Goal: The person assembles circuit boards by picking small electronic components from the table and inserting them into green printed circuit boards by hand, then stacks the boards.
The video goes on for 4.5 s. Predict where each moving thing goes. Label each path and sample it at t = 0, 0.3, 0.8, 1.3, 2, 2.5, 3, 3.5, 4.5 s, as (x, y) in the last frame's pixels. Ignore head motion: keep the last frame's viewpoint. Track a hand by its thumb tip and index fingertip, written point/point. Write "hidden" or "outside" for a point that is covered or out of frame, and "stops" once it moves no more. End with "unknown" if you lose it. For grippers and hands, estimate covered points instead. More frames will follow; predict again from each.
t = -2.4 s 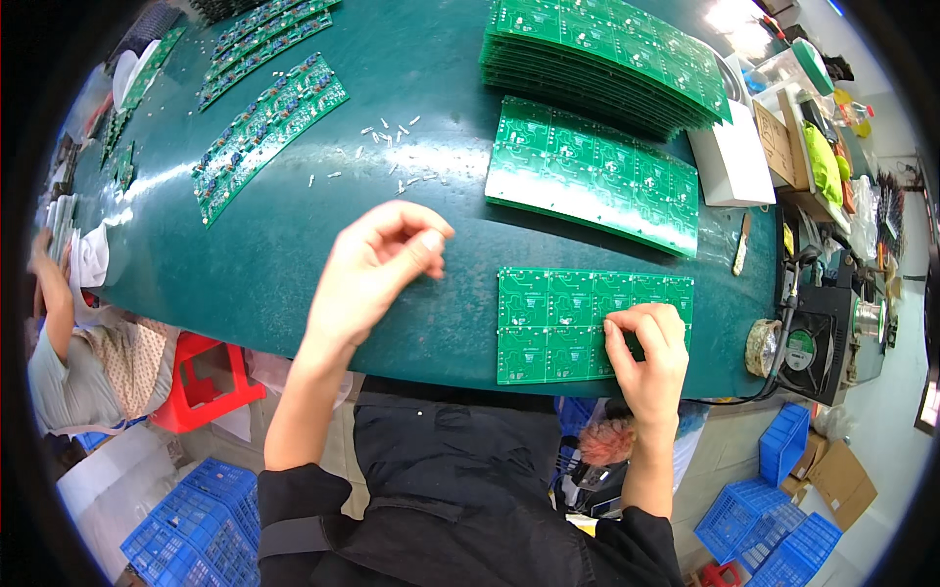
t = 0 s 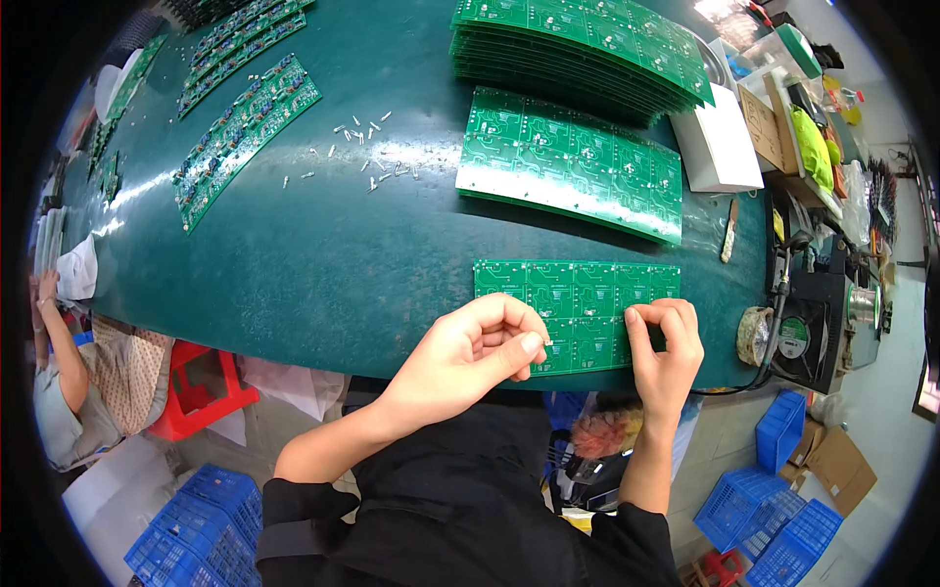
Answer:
small white electronic component: (549, 343) (565, 354) (624, 360) (663, 308) (658, 307) hidden hidden hidden hidden
small white electronic component: hidden hidden hidden hidden hidden hidden (492, 350) (505, 371) (504, 368)
left hand: (536, 342)/(538, 340) (552, 350)/(554, 352) (583, 357)/(589, 350) (342, 195)/(338, 168) (375, 190)/(372, 182) (389, 225)/(379, 211) (474, 348)/(479, 320) (382, 199)/(378, 176) (370, 222)/(373, 209)
right hand: (631, 314)/(641, 316) (634, 318)/(640, 309) (628, 356)/(639, 348) (666, 309)/(672, 310) (663, 311)/(672, 311) (686, 326)/(684, 316) (498, 355)/(502, 340) (514, 374)/(514, 369) (512, 375)/(511, 369)

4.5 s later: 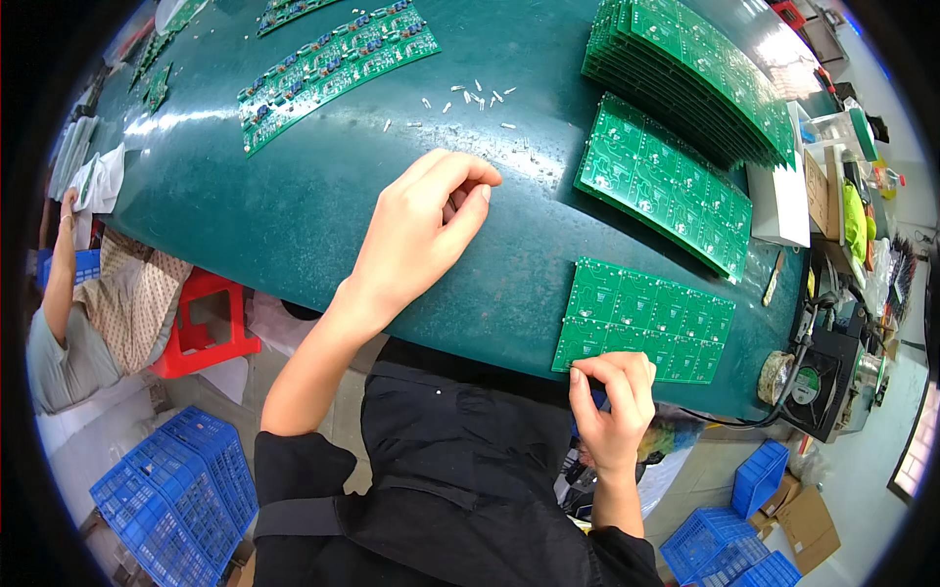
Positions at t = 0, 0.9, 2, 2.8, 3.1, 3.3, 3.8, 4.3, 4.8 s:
small white electronic component: hidden hidden (577, 357) (584, 368) (600, 377) (615, 383) (639, 391) (643, 373) (642, 375)
left hand: (483, 192)/(488, 180) (566, 355)/(576, 333) (569, 347)/(576, 336) (577, 368)/(574, 347) (592, 376)/(590, 355) (611, 380)/(609, 359) (625, 376)/(629, 357) (484, 164)/(484, 143) (491, 155)/(489, 144)
right hand: (575, 373)/(582, 367) (595, 379)/(608, 362) (612, 377)/(622, 376) (606, 378)/(617, 373) (609, 376)/(617, 369) (621, 391)/(639, 379) (636, 391)/(651, 387) (645, 376)/(654, 378) (642, 378)/(652, 380)

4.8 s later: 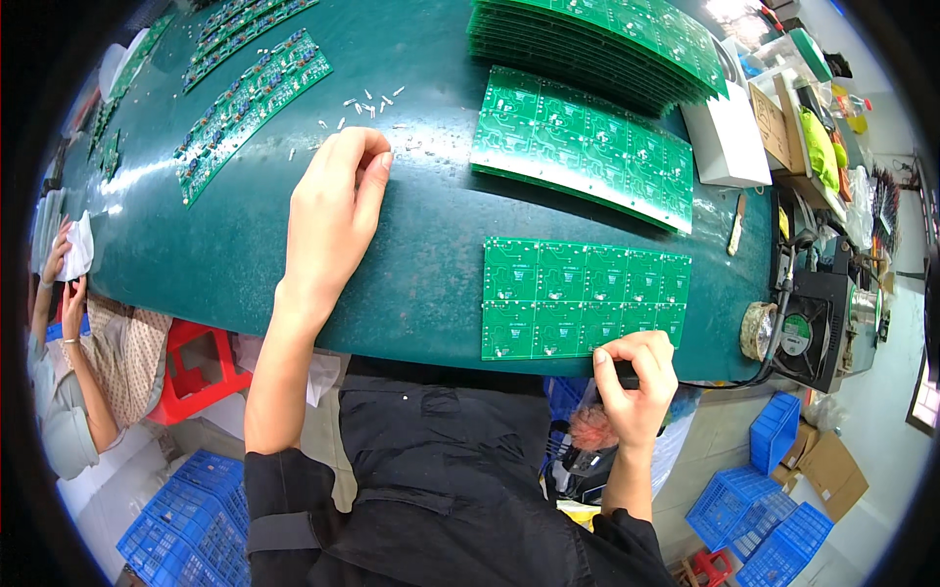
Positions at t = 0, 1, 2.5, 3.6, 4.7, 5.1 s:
small white electronic component: hidden (600, 380) (627, 345) hidden hidden hidden
left hand: (384, 158)/(380, 148) (589, 384)/(599, 345) (368, 175)/(364, 167) outside outside outside
right hand: (598, 353)/(607, 355) (594, 386)/(605, 373) (628, 351)/(638, 349) (674, 349)/(683, 348) (659, 353)/(671, 349) (655, 351)/(666, 344)

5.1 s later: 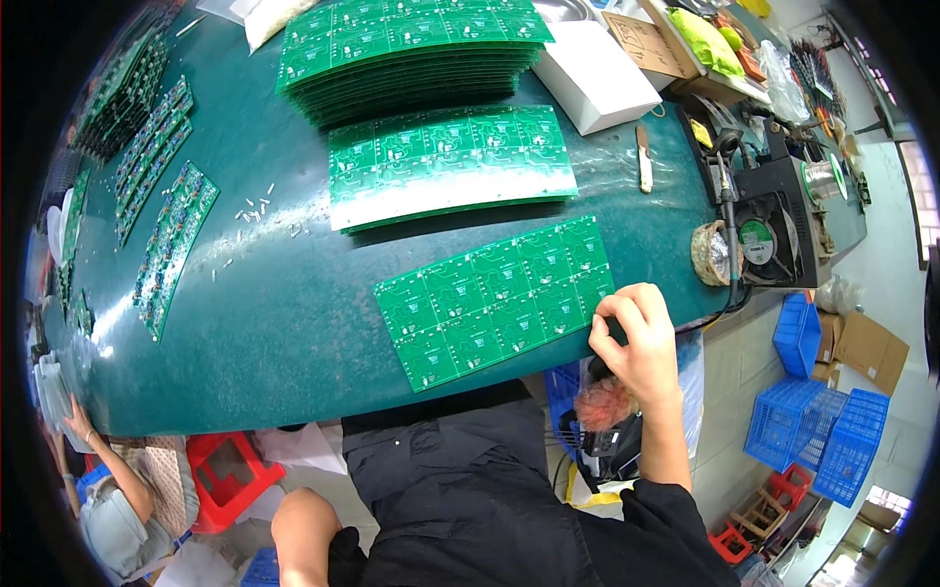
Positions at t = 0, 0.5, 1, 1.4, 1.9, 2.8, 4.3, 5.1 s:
green circuit board panel: (499, 301) (499, 301) (499, 301) (499, 301) (494, 271) (446, 157) stops
green circuit board panel: (170, 247) (170, 247) (170, 247) (170, 247) (170, 247) (172, 240) (247, 259) (333, 328)
left hand: outside (298, 452)/(337, 460) (354, 375)/(371, 384) (377, 369)/(371, 342) (378, 344)/(359, 300) (205, 251)/(183, 199) (283, 311)/(214, 272) (360, 455)/(370, 414)
right hand: (600, 321)/(604, 311) (606, 320)/(613, 312) (603, 321)/(610, 313) (609, 320)/(612, 308) (624, 280)/(632, 245) (616, 190)/(616, 158) (303, 324)/(302, 259) (386, 304)/(360, 261)

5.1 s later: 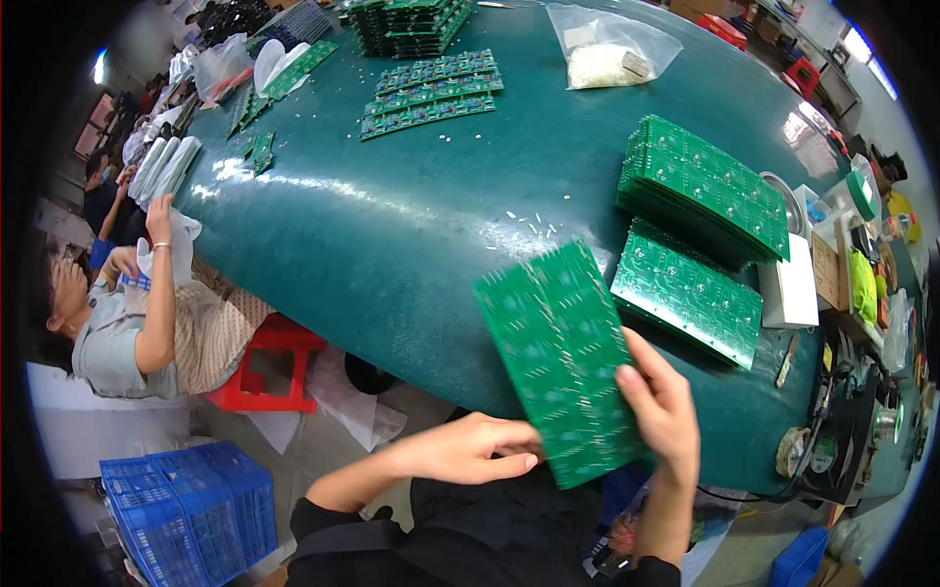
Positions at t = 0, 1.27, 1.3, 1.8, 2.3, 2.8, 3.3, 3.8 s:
green circuit board panel: (566, 362) (632, 405) stops
small white electronic component: hidden hidden hidden hidden hidden (559, 364) (590, 395) (610, 400)
left hand: (520, 464)/(538, 437) (536, 325)/(536, 312) (521, 295)/(524, 278) (500, 252)/(498, 246) (509, 286)/(519, 277) (550, 365)/(566, 355) (583, 395)/(594, 369) (550, 266)/(552, 250)
right hand: (617, 372)/(613, 331) (581, 396)/(588, 387) (581, 394)/(586, 385) (582, 396)/(585, 388) (579, 396)/(583, 389) (573, 396)/(579, 389) (590, 402)/(599, 393) (612, 404)/(620, 405)

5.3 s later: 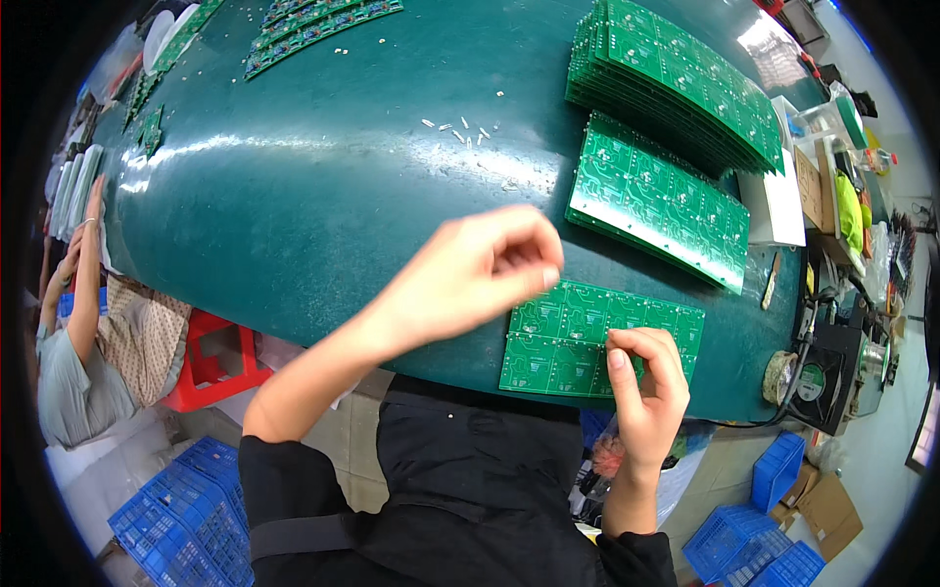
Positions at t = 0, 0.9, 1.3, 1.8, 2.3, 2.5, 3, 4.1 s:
small white electronic component: hidden hidden hidden hidden (590, 339) (605, 352) (627, 370) (649, 345)
left hand: (548, 276)/(547, 264) (488, 185)/(495, 166) (485, 170)/(479, 164) (510, 241)/(506, 232) (577, 336)/(590, 315) (596, 351)/(603, 316) (620, 370)/(626, 337) (481, 183)/(487, 167)
right hand: (605, 351)/(611, 334) (620, 346)/(628, 344) (618, 348)/(626, 345) (618, 347)/(626, 343) (614, 350)/(621, 344) (623, 362)/(632, 352) (625, 373)/(635, 366) (650, 349)/(659, 353)

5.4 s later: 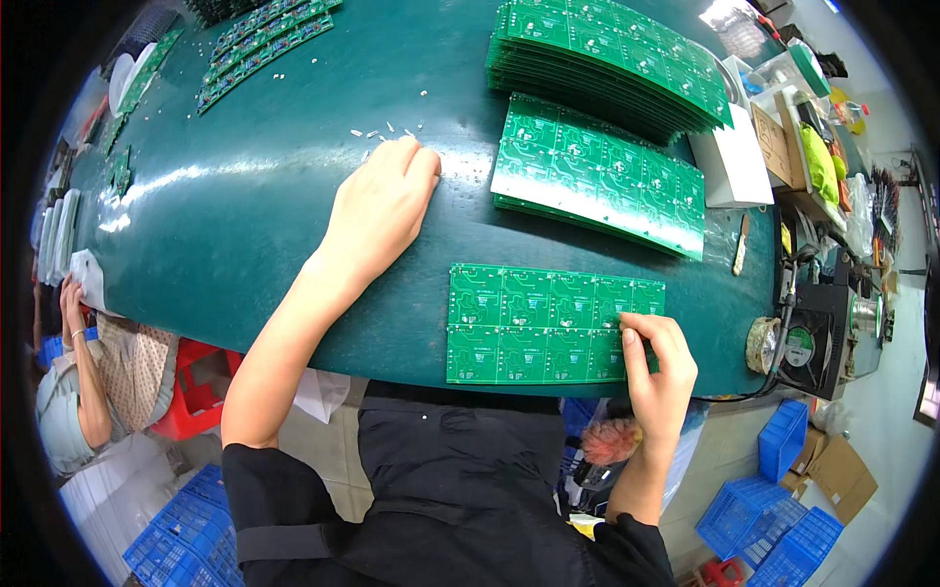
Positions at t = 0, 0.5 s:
left hand: (432, 179)/(428, 170) (562, 310)/(563, 313)
right hand: (628, 332)/(628, 320) (591, 341)/(602, 328)

